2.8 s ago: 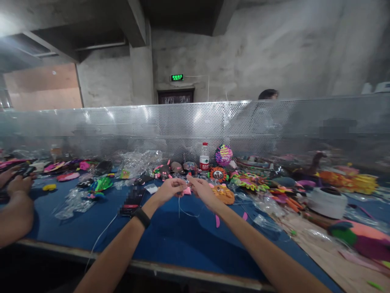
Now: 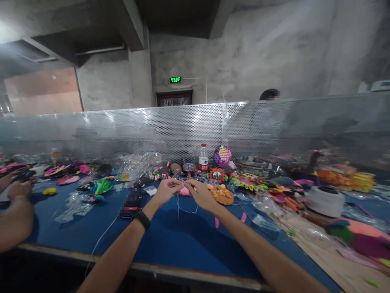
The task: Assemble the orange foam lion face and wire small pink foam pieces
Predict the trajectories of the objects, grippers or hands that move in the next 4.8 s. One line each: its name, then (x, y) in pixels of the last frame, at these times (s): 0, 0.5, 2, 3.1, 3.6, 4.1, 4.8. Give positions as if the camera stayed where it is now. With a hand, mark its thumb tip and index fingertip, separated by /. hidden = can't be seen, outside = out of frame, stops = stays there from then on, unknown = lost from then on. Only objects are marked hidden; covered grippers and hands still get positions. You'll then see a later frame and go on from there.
right hand: (185, 183)/(182, 186) (185, 184)/(182, 188) (184, 183)/(185, 188) (183, 191)/(180, 182) stops

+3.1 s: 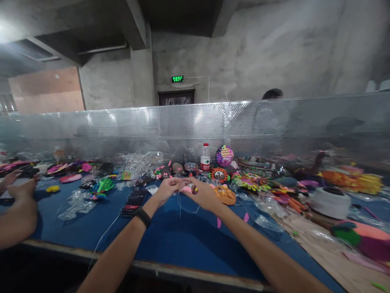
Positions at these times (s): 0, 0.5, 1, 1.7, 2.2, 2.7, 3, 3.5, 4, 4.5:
right hand: (184, 190)/(181, 181) (184, 188)/(182, 184) (184, 188)/(186, 182) (184, 190)/(184, 182) (186, 190)/(185, 183) (185, 187)/(188, 184) (185, 188)/(188, 186) (186, 184)/(189, 189) (187, 179)/(191, 188) (187, 181)/(188, 184)

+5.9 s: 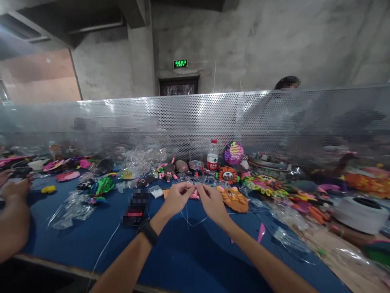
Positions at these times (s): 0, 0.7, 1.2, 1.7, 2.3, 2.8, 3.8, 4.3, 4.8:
thin white wire: (189, 221) (189, 216) (188, 214) (188, 213) (189, 213) (188, 213) (187, 211) (187, 212) (187, 216)
left hand: (197, 187)/(198, 191) (198, 187)/(195, 191) (197, 186)/(195, 191) (195, 183)/(193, 188) stops
right hand: (197, 182)/(199, 197) (196, 181)/(196, 192) (193, 182)/(199, 192) (195, 186)/(189, 182) (196, 185)/(190, 186) (195, 184)/(189, 182) (193, 185)/(194, 192) (194, 188)/(190, 185) (194, 187)/(189, 182)

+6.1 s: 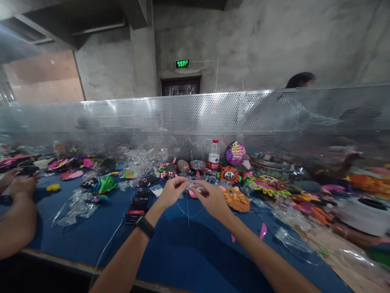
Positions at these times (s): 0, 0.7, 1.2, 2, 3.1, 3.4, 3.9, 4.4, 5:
small dark tool with yellow end: (202, 191) (202, 192) (203, 193) hidden (203, 193) (203, 192) (206, 190) (211, 192) (211, 192)
left hand: (192, 182)/(191, 184) (193, 184)/(193, 184) (191, 184)/(194, 183) (194, 186)/(194, 187) (192, 182)/(190, 188) (193, 184)/(191, 188) (195, 185)/(196, 181) (195, 188)/(201, 184) (195, 188)/(200, 185)
right hand: (193, 188)/(190, 182) (192, 189)/(189, 186) (195, 187)/(190, 185) (195, 179)/(197, 193) (194, 186)/(190, 182) (194, 185)/(189, 183) (199, 184)/(193, 181) (203, 186)/(199, 178) (204, 186)/(200, 177)

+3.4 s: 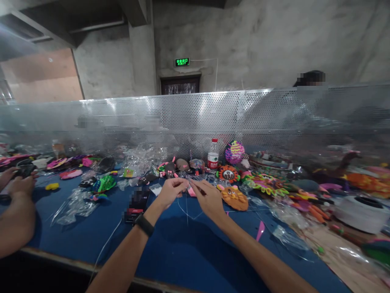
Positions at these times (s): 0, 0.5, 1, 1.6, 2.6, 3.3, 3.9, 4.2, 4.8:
small dark tool with yellow end: (201, 191) (204, 189) (209, 191) (209, 191) (207, 192) stops
left hand: (191, 183)/(190, 187) (194, 184)/(194, 180) (193, 187)/(199, 183) (193, 187)/(198, 184) (196, 185)/(200, 185) (196, 184)/(197, 185) (198, 182)/(198, 184) (197, 183)/(197, 184) (199, 185)/(197, 186)
right hand: (193, 184)/(188, 182) (197, 183)/(191, 180) (202, 185)/(197, 177) (202, 185)/(198, 176) (200, 186)/(199, 177) (200, 187)/(196, 178) (198, 185)/(192, 180) (198, 184)/(194, 182) (198, 185)/(193, 185)

